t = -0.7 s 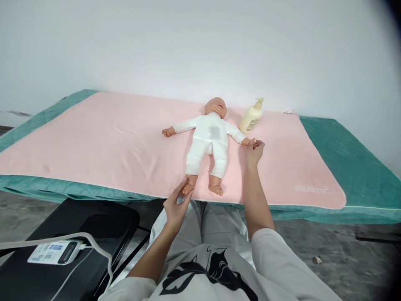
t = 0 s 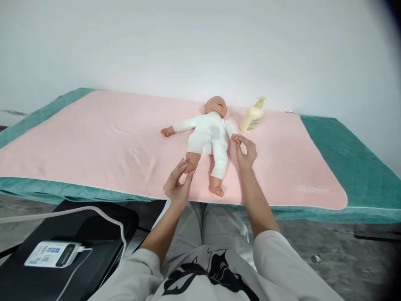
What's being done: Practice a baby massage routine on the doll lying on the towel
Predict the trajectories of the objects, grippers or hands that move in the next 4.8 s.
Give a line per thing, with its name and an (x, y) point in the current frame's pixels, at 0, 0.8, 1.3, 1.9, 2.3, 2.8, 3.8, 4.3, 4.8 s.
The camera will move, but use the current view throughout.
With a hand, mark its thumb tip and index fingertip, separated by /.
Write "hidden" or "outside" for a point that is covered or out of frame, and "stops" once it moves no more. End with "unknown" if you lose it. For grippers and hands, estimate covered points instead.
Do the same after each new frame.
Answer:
left hand: (193, 172)/(185, 166) (201, 167)/(194, 159) (193, 191)/(190, 183) (173, 194)/(177, 180) (167, 128)/(163, 122) (171, 132)/(163, 132) (170, 131)/(163, 126) (170, 121)/(163, 116) (196, 122)/(193, 115)
right hand: (238, 143)/(238, 138) (237, 141)/(239, 135) (253, 141)/(256, 139) (250, 155)/(256, 150) (236, 188)/(237, 180) (215, 191)/(223, 183) (238, 187)/(241, 184) (232, 187)/(243, 181) (228, 168)/(240, 160)

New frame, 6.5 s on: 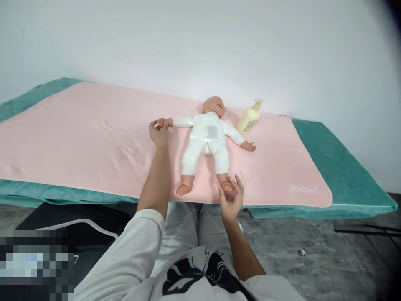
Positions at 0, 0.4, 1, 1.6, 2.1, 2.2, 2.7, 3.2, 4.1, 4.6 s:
left hand: (166, 124)/(159, 121) (168, 130)/(161, 130) (179, 122)/(172, 114) (203, 131)/(206, 129) (203, 131)/(206, 131) (202, 130)/(205, 129) (180, 123)/(174, 111) (166, 133)/(161, 131) (174, 119)/(167, 109) (204, 132)/(199, 120)
right hand: (220, 189)/(230, 181) (220, 191)/(227, 184) (226, 181)/(235, 174) (222, 162)/(228, 154) (222, 161)/(227, 154) (223, 163)/(228, 155) (225, 184)/(231, 177) (223, 189)/(227, 181) (227, 185)/(235, 178) (223, 166)/(230, 159)

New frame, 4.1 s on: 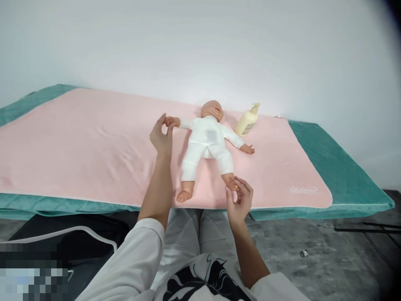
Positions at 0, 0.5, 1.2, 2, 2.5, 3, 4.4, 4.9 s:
left hand: (173, 124)/(165, 114) (203, 136)/(198, 124) (201, 136)/(198, 128) (170, 128)/(164, 125) (166, 133)/(162, 136) unknown
right hand: (228, 189)/(236, 182) (224, 170)/(230, 163) (224, 169)/(231, 161) (225, 192)/(231, 183) (223, 195)/(226, 188) (223, 195)/(226, 188) (220, 167)/(227, 159) (224, 179)/(232, 170)

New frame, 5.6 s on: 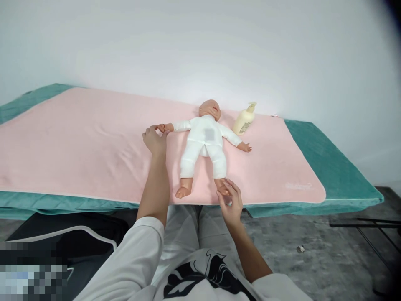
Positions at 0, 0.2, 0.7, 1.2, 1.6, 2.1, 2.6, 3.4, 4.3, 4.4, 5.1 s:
left hand: (166, 132)/(159, 128) (166, 136)/(159, 133) (169, 134)/(160, 135) (190, 128)/(186, 120) (202, 137)/(202, 129) (199, 134)/(197, 126) (170, 125)/(164, 117) (168, 131)/(151, 125) (191, 132)/(188, 122) (196, 136)/(197, 128) (197, 137)/(197, 130)
right hand: (220, 192)/(226, 182) (220, 193)/(224, 184) (220, 194)/(222, 185) (223, 177)/(230, 169) (220, 165)/(226, 157) (221, 167)/(228, 159) (224, 181)/(232, 172) (220, 192)/(223, 183) (224, 176)/(230, 167) (223, 171)/(229, 163) (221, 168)/(227, 159)

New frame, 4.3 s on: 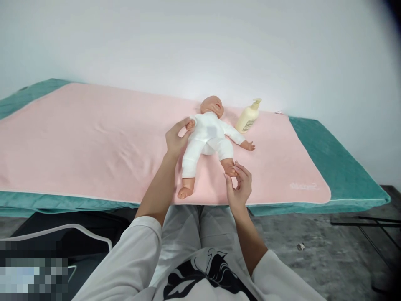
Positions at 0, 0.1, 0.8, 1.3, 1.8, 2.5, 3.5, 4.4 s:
left hand: (193, 130)/(190, 120) (199, 134)/(199, 126) (199, 135)/(199, 128) (174, 124)/(166, 113) unknown
right hand: (228, 176)/(234, 168) (227, 171)/(233, 163) (225, 168)/(231, 160) (229, 180)/(236, 171) (227, 193)/(232, 183) (226, 193)/(228, 183) (228, 163)/(233, 152) (230, 165)/(235, 153)

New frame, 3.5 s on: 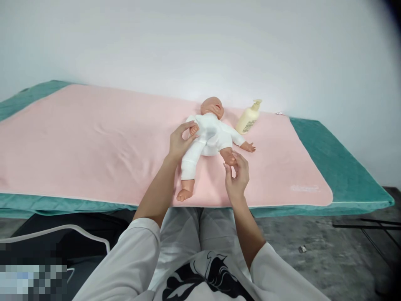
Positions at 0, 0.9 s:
left hand: (200, 136)/(194, 125) (191, 130)/(190, 122)

